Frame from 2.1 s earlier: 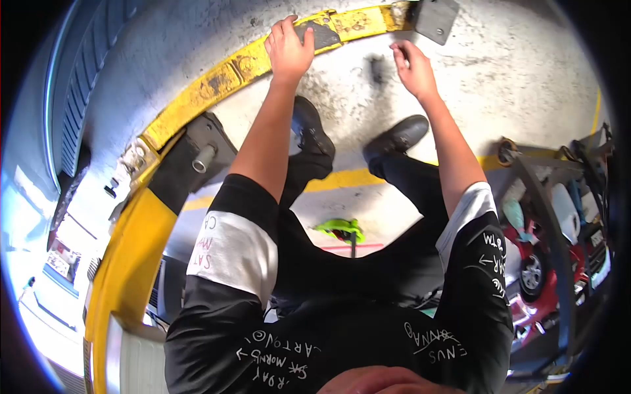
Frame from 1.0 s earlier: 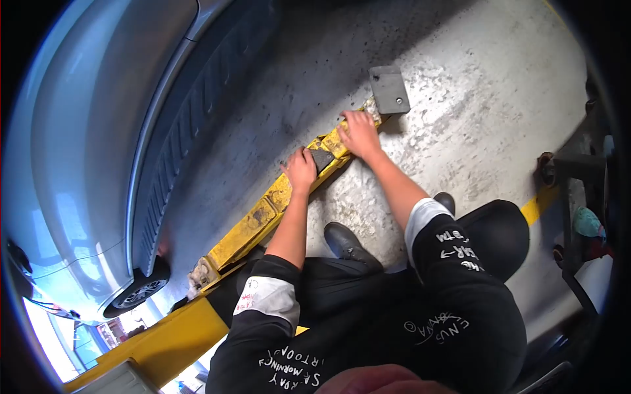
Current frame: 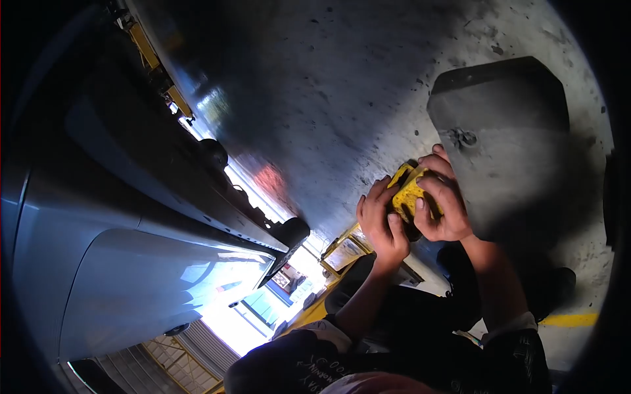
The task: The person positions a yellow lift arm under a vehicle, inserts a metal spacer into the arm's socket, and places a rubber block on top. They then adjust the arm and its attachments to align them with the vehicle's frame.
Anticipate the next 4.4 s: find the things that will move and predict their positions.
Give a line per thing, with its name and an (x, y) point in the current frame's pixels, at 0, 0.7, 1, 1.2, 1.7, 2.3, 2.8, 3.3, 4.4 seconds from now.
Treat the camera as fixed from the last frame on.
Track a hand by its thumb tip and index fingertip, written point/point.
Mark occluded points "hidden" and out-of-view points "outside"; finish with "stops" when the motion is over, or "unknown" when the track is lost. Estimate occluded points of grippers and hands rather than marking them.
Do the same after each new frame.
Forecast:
yellow lift arm: (357, 241) (360, 236) (359, 236) (358, 232) (357, 230) (359, 236) (369, 231) (372, 222) (377, 206)
gray rubber lift block: (503, 138) (503, 138) (503, 138) (503, 138) (503, 138) (503, 138) (503, 138) (503, 138) (513, 101)
left hand: (397, 210)/(394, 188) (395, 212)/(394, 187) (397, 212)/(392, 187) (397, 211)/(392, 186) (396, 212)/(393, 188) (396, 211)/(394, 189) (400, 211)/(392, 192) (396, 233)/(366, 207) (391, 250)/(354, 220)
right hand: (424, 198)/(423, 180) (423, 200)/(427, 186) (424, 201)/(430, 191) (425, 203)/(432, 191) (426, 201)/(435, 192) (425, 206)/(429, 193) (429, 200)/(430, 187) (417, 255)/(408, 256) (495, 178)/(586, 120)

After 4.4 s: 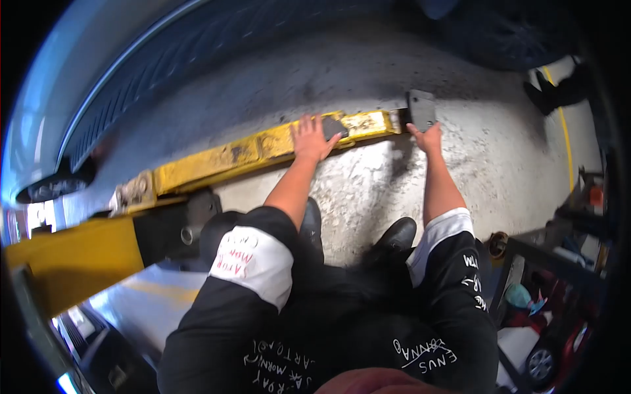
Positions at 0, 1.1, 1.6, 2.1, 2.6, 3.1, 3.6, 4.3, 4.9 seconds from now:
yellow lift arm: (271, 145) (266, 150) (263, 148) (260, 144) (288, 138) stops
gray rubber lift block: (422, 109) (421, 105) (421, 107) (421, 102) (456, 81) (463, 198) (458, 231) (447, 265) (448, 259)
cylindrical metal spacer: (190, 234) (190, 234) (190, 234) (190, 234) (190, 234) (195, 231) (248, 168) (412, 113) (418, 122)
left hand: (340, 134)/(316, 112) (365, 127)/(358, 107) (364, 126)/(364, 109) (337, 127)/(332, 113) (161, 231)/(155, 228) (199, 237)/(183, 223) (241, 180)/(243, 151) (412, 113)/(422, 103) (418, 123)/(429, 116)
right hand: (407, 124)/(437, 124) (409, 109)/(436, 109) (411, 113)/(437, 107) (408, 113)/(428, 106) (447, 93)/(456, 80) (465, 193)/(463, 193) (466, 226)/(457, 225) (453, 264)/(442, 263) (453, 259)/(444, 256)

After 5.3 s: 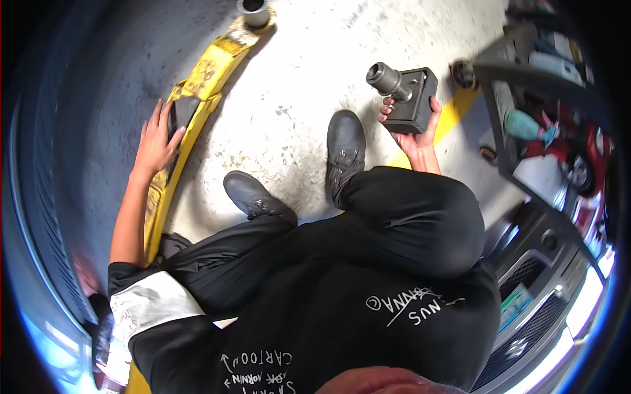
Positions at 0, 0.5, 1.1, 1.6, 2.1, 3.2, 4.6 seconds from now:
yellow lift arm: (174, 143) (171, 147) (169, 151) (165, 153) (169, 156) (142, 142) (121, 136)
gray rubber lift block: (409, 98) outside outside outside outside outside outside
left hand: (181, 127)/(169, 101) (174, 170)/(149, 151) (165, 185)/(163, 183) (169, 179)/(168, 187) (171, 134)/(161, 114) (180, 67)/(145, 58) (131, 56)/(114, 60)
right hand: (433, 95)/(398, 88) outside outside (228, 2)/outside outside (292, 56)/(283, 40) outside

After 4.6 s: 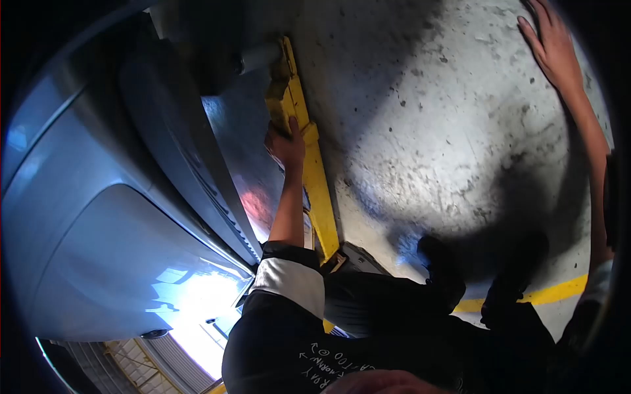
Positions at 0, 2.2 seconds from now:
yellow lift arm: (312, 167) (313, 151)

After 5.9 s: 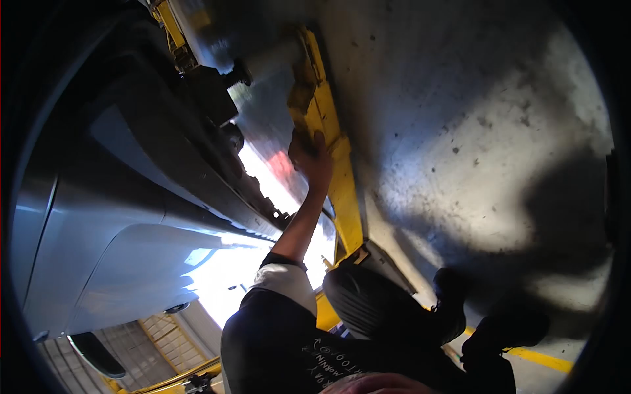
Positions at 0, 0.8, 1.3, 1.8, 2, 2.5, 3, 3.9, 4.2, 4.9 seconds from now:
yellow lift arm: (340, 172) (337, 171) (335, 186) (332, 217) (347, 224) (362, 248) (355, 255) (358, 250) (357, 246) (356, 257)
gray rubber lift block: (209, 96) (209, 96) (209, 96) (209, 96) (209, 96) (430, 199) (385, 280) outside stops
left hand: (321, 133)/(300, 125) (322, 134)/(297, 127) (328, 138)/(299, 134) (353, 175)/(316, 156) (373, 203)/(341, 173) (408, 243)/(379, 215) (407, 240)/(376, 218) (413, 241)/(381, 213) (422, 230)/(386, 198) (421, 243)/(387, 213)

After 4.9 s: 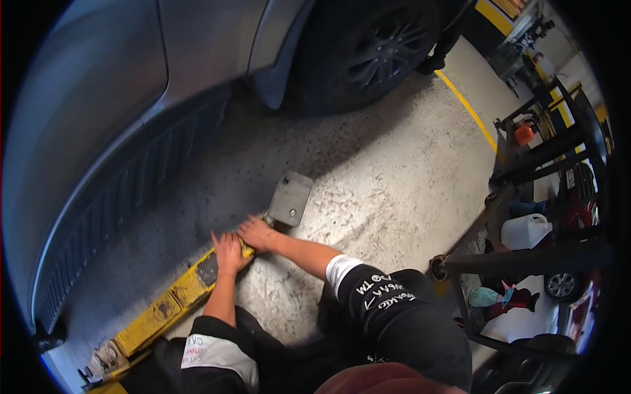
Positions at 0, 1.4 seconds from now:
left hand: (251, 257)/(235, 237) (191, 283)/(181, 278)
right hand: (254, 249)/(242, 231) (258, 229)/(259, 222)

